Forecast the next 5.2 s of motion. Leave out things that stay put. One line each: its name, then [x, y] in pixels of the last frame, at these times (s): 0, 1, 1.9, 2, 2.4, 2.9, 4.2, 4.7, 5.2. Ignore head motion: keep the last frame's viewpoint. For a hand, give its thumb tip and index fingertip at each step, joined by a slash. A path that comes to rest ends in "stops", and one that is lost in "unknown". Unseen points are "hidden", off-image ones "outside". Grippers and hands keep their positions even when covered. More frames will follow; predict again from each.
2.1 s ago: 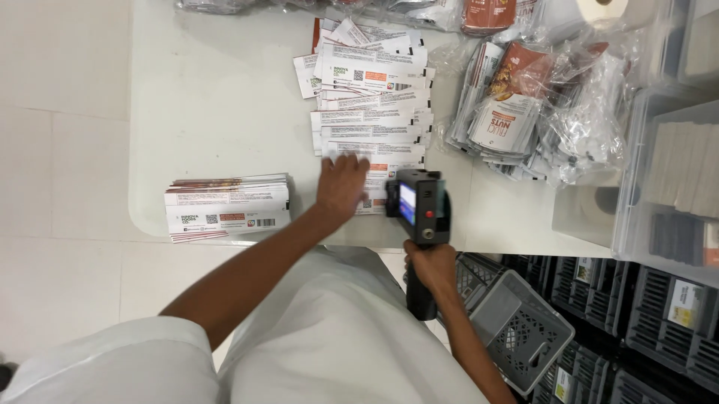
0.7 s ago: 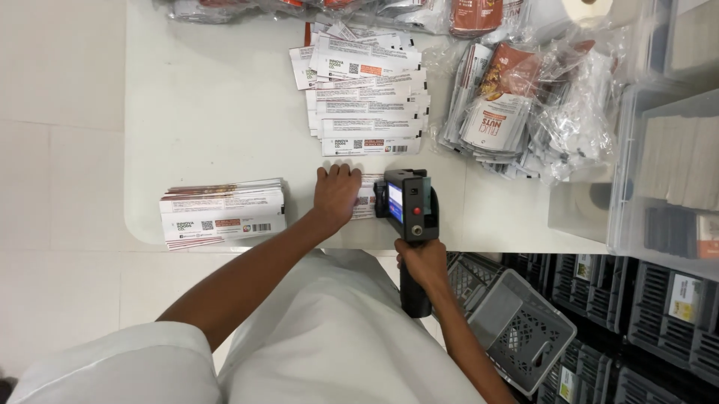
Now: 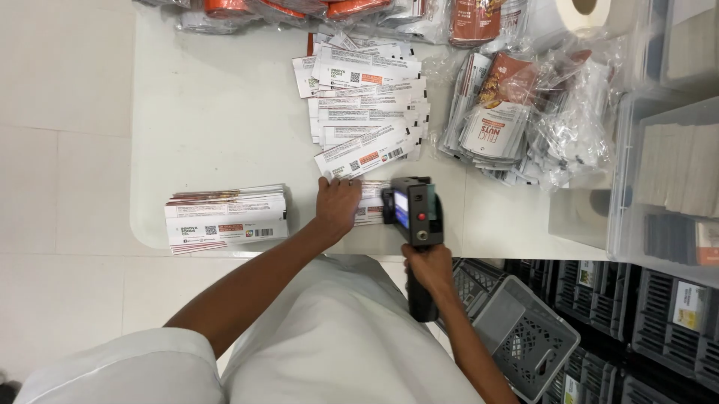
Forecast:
flat white printed wrapper: hidden hidden [365, 204] [366, 204] [358, 151] hidden hidden hidden hidden
left hand: [350, 208]/[353, 194] [361, 205]/[362, 187] [353, 208]/[353, 197] [351, 208]/[352, 200] [360, 200]/[357, 181] [350, 188]/[354, 167] [351, 211]/[352, 194] [354, 207]/[356, 188] [353, 189]/[360, 167]
right hand: [400, 251]/[405, 258] [403, 251]/[406, 259] [400, 258]/[401, 266] [403, 254]/[407, 263] [404, 257]/[407, 266] [414, 254]/[416, 262] [399, 255]/[402, 262] [401, 254]/[404, 262] [414, 254]/[415, 266]

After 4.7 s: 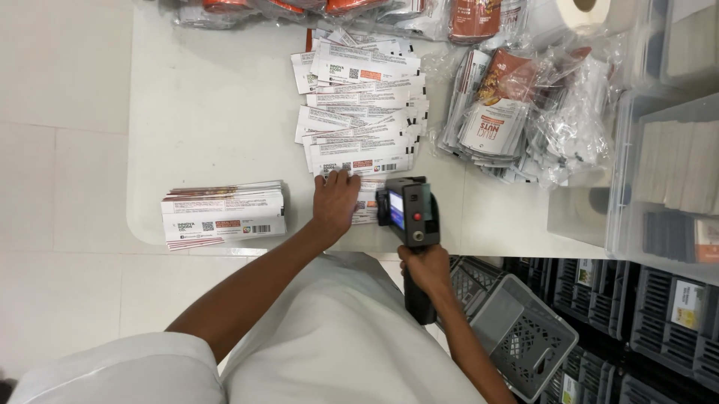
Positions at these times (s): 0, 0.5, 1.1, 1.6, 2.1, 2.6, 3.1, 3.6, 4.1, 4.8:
black handheld inkjet printer: [411, 213] [426, 214] [422, 212] [450, 211] [424, 212] [443, 216] [449, 217] [431, 214] [449, 210] [423, 212]
left hand: [352, 204]/[354, 184] [351, 185]/[359, 163] [356, 195]/[355, 176] [354, 213]/[354, 194] [350, 191]/[352, 172] [341, 177]/[346, 161] [348, 188]/[349, 179] [351, 213]/[351, 196] [350, 195]/[350, 190] [355, 197]/[353, 179]
right hand: [399, 251]/[402, 259] [412, 251]/[413, 263] [407, 250]/[409, 256] [431, 249]/[432, 256] [407, 250]/[411, 261] [419, 254]/[425, 259] [427, 254]/[431, 260] [416, 252]/[416, 264] [432, 247]/[434, 256] [410, 250]/[414, 261]

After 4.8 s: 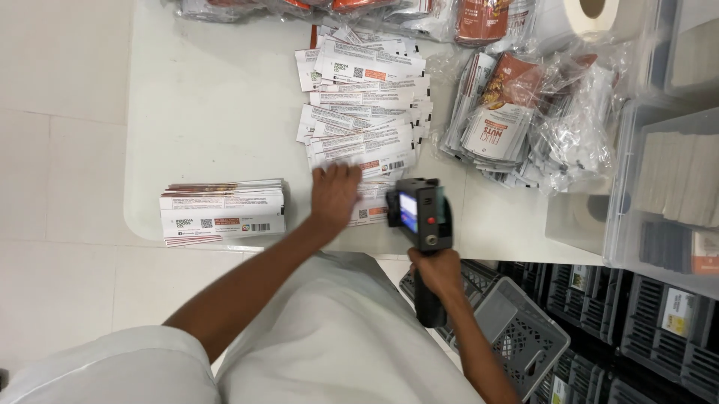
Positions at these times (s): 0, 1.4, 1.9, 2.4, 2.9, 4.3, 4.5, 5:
black handheld inkjet printer: [424, 215] [430, 211] [421, 211] [417, 210] [461, 212] [410, 212] [415, 209] [409, 212]
left hand: [356, 198]/[354, 180] [349, 212]/[351, 200] [350, 190]/[360, 160] [356, 200]/[356, 186] [352, 200]/[353, 189] [351, 206]/[353, 187] [345, 208]/[347, 198] [349, 210]/[349, 192]
right hand: [410, 253]/[413, 264] [418, 249]/[422, 257] [408, 252]/[411, 261] [405, 250]/[407, 257] [436, 252]/[440, 255] [399, 253]/[401, 260] [403, 249]/[408, 254] [399, 254]/[402, 260]

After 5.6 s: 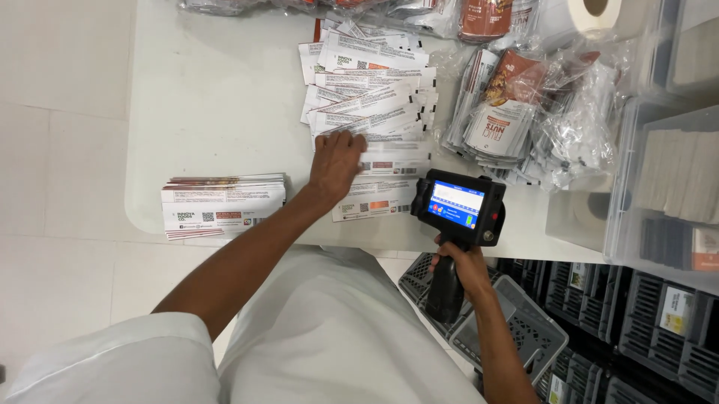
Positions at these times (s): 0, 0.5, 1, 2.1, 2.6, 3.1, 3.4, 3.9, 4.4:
black handheld inkjet printer: [458, 210] [405, 208] [452, 205] [378, 205] [325, 198] [307, 200] [340, 203] [324, 201] [309, 202]
stack of flat white wrappers: [222, 205] [222, 205] [222, 205] [292, 185] [284, 177] [262, 175] stops
flat white printed wrapper: hidden hidden hidden hidden [224, 186] [118, 84] stops
flat white printed wrapper: hidden hidden hidden hidden hidden [154, 186] [142, 164] [11, 64] [11, 64]
flat white printed wrapper: hidden hidden hidden hidden hidden hidden hidden [261, 164] [232, 105]
left hand: [356, 166]/[360, 151] [352, 207]/[352, 192] [287, 213]/[284, 167] [312, 184]/[314, 140] [269, 182]/[268, 171] [247, 185]/[245, 169] [238, 169]/[236, 162] [237, 177]/[234, 167] [235, 177]/[232, 172]
right hand: [434, 249]/[434, 244] [398, 247]/[403, 257] [432, 245]/[432, 253] [355, 249]/[359, 246] [314, 239]/[319, 246] [294, 241]/[295, 250] [313, 240]/[312, 245] [298, 236]/[299, 244] [288, 240]/[290, 246]

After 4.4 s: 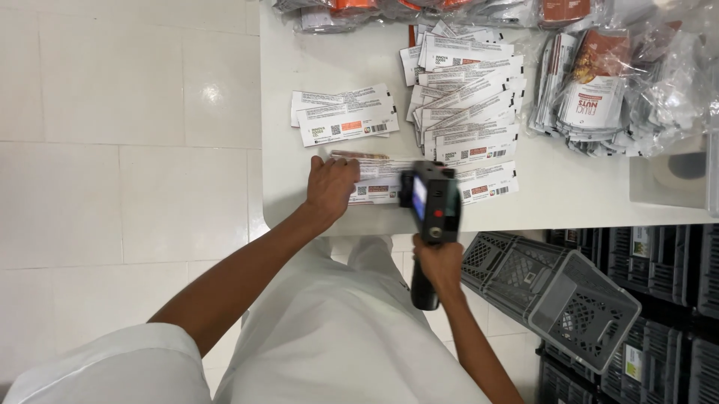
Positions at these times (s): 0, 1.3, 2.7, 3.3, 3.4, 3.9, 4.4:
black handheld inkjet printer: [433, 203] [464, 207] [458, 206] [424, 202] [444, 204] [428, 204] [416, 200]
left hand: [350, 186]/[350, 182] [355, 169]/[355, 163] [354, 186]/[354, 182] [349, 187]/[348, 179] [349, 185]/[348, 175] [349, 187]/[349, 181] [349, 183]/[351, 171]
right hand: [416, 240]/[416, 246] [435, 237]/[432, 243] [434, 239]/[430, 247] [407, 238]/[407, 247] [420, 238]/[419, 246] [410, 240]/[409, 247] [398, 235]/[398, 244]

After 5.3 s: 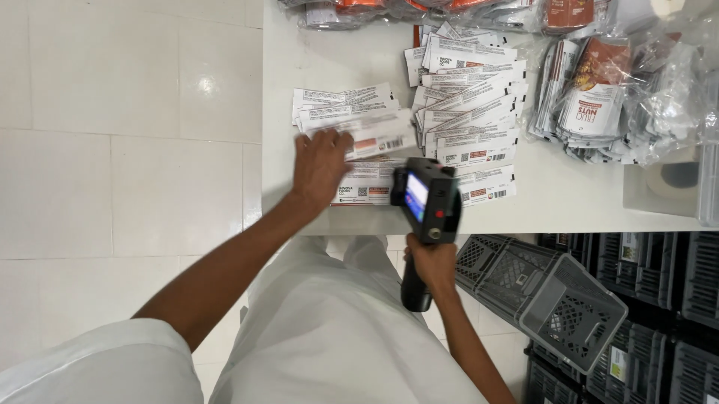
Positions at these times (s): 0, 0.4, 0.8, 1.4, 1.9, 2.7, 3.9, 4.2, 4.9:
black handheld inkjet printer: [429, 202] [450, 202] [416, 200] [423, 203] [412, 204] [453, 205] [446, 209] [421, 207] [447, 205]
flat white printed wrapper: hidden [373, 174] [350, 119] hidden hidden hidden hidden hidden hidden
flat white printed wrapper: hidden hidden [367, 184] [348, 113] [348, 113] hidden hidden hidden hidden
flat white printed wrapper: hidden hidden hidden hidden hidden hidden [372, 143] [360, 132] hidden
left hand: [346, 166]/[347, 147] [349, 182]/[350, 175] [345, 185]/[348, 172] [345, 186]/[349, 175] [349, 190]/[351, 176] [346, 165]/[347, 154] [340, 160]/[347, 140] [346, 186]/[352, 180] [351, 182]/[353, 177]
right hand: [407, 237]/[407, 246] [426, 236]/[422, 242] [402, 236]/[402, 243] [407, 239]/[406, 246] [398, 242]/[398, 249] [426, 239]/[424, 244] [418, 246]/[419, 250] [404, 243]/[404, 249] [424, 240]/[421, 247]

